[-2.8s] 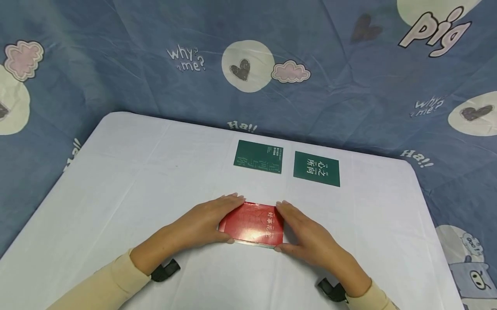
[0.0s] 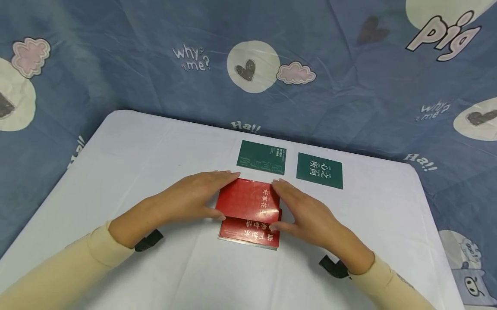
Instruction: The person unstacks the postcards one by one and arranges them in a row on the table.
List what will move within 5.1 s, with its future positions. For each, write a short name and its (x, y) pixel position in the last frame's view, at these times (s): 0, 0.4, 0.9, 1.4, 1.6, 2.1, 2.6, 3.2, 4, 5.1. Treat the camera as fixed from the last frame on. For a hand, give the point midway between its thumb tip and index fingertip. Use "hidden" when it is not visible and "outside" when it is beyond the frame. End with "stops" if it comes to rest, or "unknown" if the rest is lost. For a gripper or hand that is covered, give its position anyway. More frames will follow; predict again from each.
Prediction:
red postcard with one line of white characters: (248, 201) (244, 188) (240, 177) (235, 167) (234, 165) (229, 160) (223, 154) (216, 150) stops
left hand: (224, 196) (219, 184) (216, 172) (211, 164) (210, 161) (205, 156) (201, 152) (194, 148) stops
right hand: (264, 205) (260, 192) (255, 181) (249, 171) (248, 168) (242, 162) (235, 157) (227, 153) stops

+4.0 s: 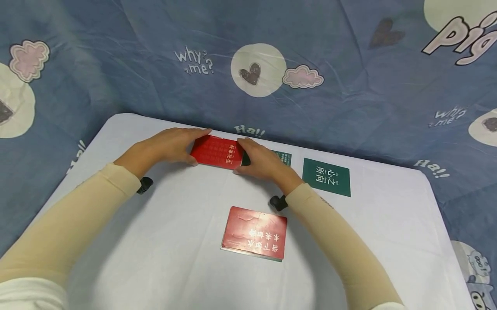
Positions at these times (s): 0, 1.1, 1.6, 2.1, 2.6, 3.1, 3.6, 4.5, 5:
left hand: (196, 149) (195, 149) (196, 148) (202, 153) (218, 173) (228, 205) (230, 227) stops
right hand: (228, 155) (228, 156) (227, 156) (235, 160) (242, 177) (250, 207) (258, 231) (261, 236) (262, 235)

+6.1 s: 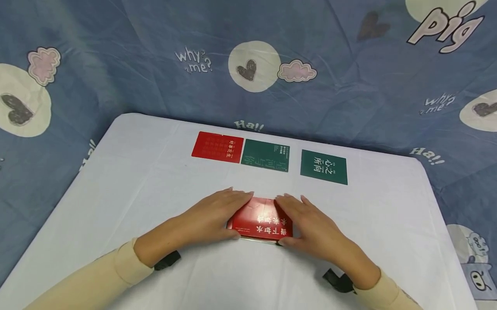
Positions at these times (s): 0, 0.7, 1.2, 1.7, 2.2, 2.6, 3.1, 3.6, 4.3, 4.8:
red postcard with two lines of white characters: (262, 219) (289, 208) (306, 202) (314, 199) stops
left hand: (239, 215) (264, 204) (282, 198) unknown
right hand: (271, 219) (297, 210) (313, 206) (320, 203) (320, 203) (321, 203) (321, 203) (322, 202) (321, 200) (297, 213)

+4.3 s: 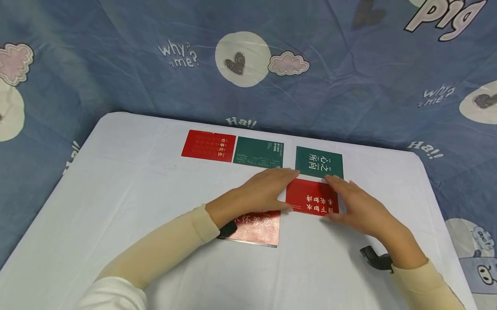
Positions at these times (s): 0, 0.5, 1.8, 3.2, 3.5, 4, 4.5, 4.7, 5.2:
red postcard with four large characters and English caption: (253, 228) (253, 228) (247, 224) (246, 228) (247, 229) (246, 229) (248, 224) (249, 217) (252, 201)
left hand: (286, 192) (259, 196) (231, 219) (231, 225) unknown
right hand: (316, 199) (291, 214) (257, 228) (255, 233) (256, 234) (256, 234) (258, 228) (260, 221) (263, 204)

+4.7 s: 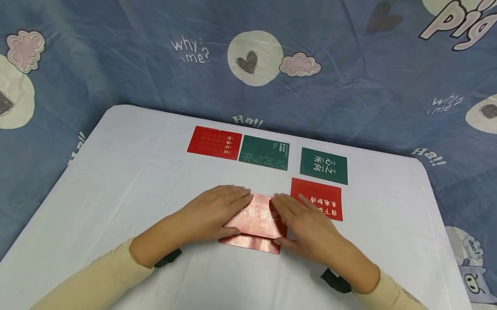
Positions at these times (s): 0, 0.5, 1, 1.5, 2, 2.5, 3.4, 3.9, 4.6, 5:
red postcard with four large characters and English caption: (256, 216) (259, 200) (261, 190) (261, 187) stops
left hand: (239, 213) (241, 198) (244, 190) (243, 185) stops
right hand: (266, 220) (270, 204) (269, 194) (268, 189) (267, 189) (266, 190) (267, 190) (268, 191) (265, 205) (262, 217)

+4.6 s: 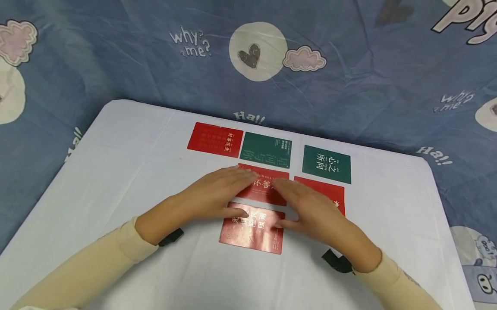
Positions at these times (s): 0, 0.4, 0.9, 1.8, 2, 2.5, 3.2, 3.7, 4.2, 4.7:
glossy red postcard with bold white characters: (252, 229) (252, 229) (252, 229) (253, 229) (253, 229) (253, 229) (253, 229) (253, 224) (249, 218) (243, 212)
left hand: (244, 198) (241, 211) (239, 223) (239, 227) (239, 227) (239, 226) (241, 227) (240, 223) (235, 218) (229, 212)
right hand: (266, 205) (264, 217) (262, 229) (260, 232) (260, 232) (259, 233) (259, 232) (259, 228) (255, 222) (251, 216)

